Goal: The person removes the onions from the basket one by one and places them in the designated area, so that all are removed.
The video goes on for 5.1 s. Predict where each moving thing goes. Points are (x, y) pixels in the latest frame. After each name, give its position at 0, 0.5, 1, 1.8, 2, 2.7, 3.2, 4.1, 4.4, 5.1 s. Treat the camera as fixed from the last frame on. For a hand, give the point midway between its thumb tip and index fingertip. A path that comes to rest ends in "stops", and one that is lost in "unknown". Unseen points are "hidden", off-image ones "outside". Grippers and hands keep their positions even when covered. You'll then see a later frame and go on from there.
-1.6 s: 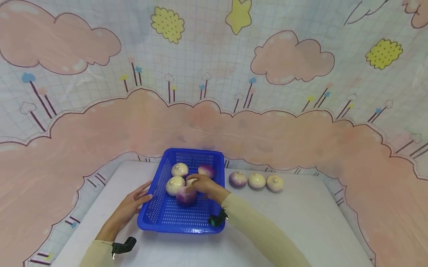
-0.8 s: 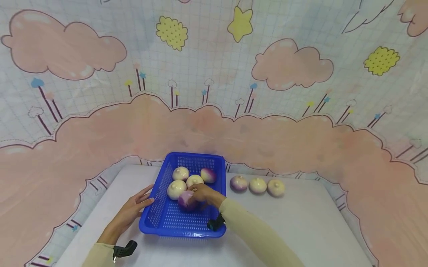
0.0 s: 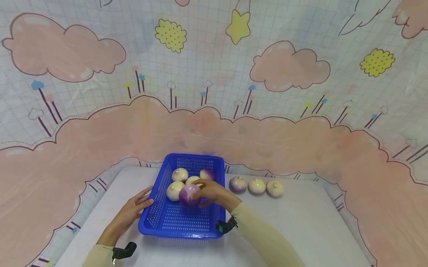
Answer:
purple and white onion: (190, 194) (196, 193) (206, 192) (230, 190) (236, 192) (254, 196) (269, 195) (293, 189) (295, 188) (291, 188)
right hand: (187, 192) (193, 189) (204, 188) (227, 188) (233, 189) (250, 196) (265, 195) (289, 188) (292, 186) (287, 186)

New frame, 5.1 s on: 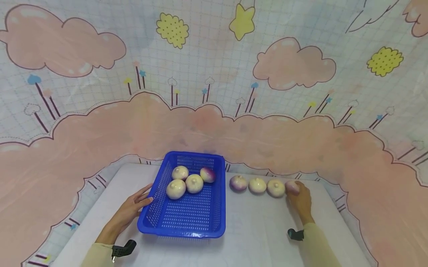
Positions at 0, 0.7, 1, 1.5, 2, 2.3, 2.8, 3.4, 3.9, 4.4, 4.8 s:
right hand: (288, 186) (290, 188) (292, 190) (298, 188) (294, 185) (282, 183) (256, 180) (231, 177) (212, 177) (193, 179) (180, 178)

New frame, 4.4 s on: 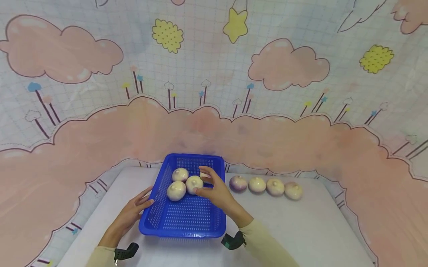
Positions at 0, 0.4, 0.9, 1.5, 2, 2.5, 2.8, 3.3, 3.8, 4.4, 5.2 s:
pale white onion: (177, 191) (177, 191) (177, 191) (175, 194) (174, 198) (173, 201) (173, 201) (172, 195) (176, 195) (179, 198) (200, 192)
right hand: (192, 178) (180, 178) (177, 179) (172, 187) (169, 193) (167, 197) (167, 196) (166, 189) (171, 188) (174, 192) (196, 186)

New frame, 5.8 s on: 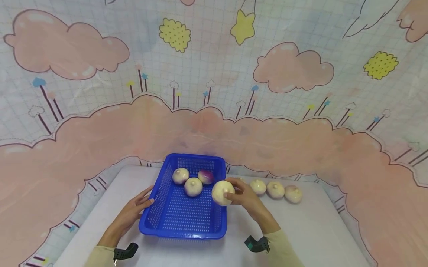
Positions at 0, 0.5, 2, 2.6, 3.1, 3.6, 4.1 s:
pale white onion: (223, 193) (238, 196) (239, 204) stops
right hand: (219, 187) (235, 191) (236, 197) (236, 197) (242, 198) (248, 193) (247, 188)

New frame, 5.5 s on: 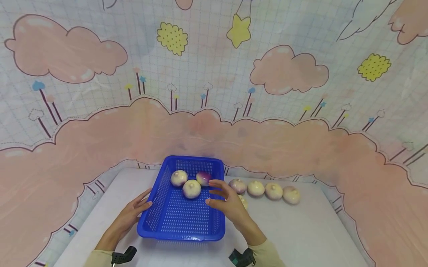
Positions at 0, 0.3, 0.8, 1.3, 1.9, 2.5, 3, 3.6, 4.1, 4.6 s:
white onion with purple base: (191, 189) (191, 189) (191, 189) (191, 189) (192, 189) (186, 195) (183, 200) (182, 201) (180, 194) (180, 192)
right hand: (204, 191) (194, 186) (188, 173) (184, 178) (184, 182) (180, 190) (177, 196) (177, 197) (175, 190) (176, 187)

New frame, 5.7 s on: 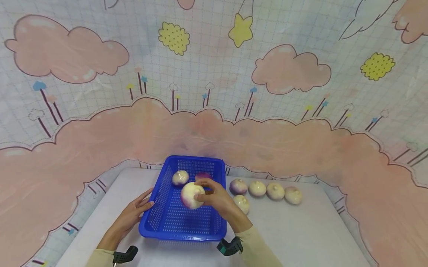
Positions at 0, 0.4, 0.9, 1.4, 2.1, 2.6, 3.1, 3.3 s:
white onion with purple base: (193, 196) (199, 194) (216, 192) (230, 195) (251, 198) (257, 202) (260, 205) (260, 207)
right hand: (190, 191) (198, 189) (214, 188) (228, 190) (249, 194) (255, 197) (258, 200) (258, 201)

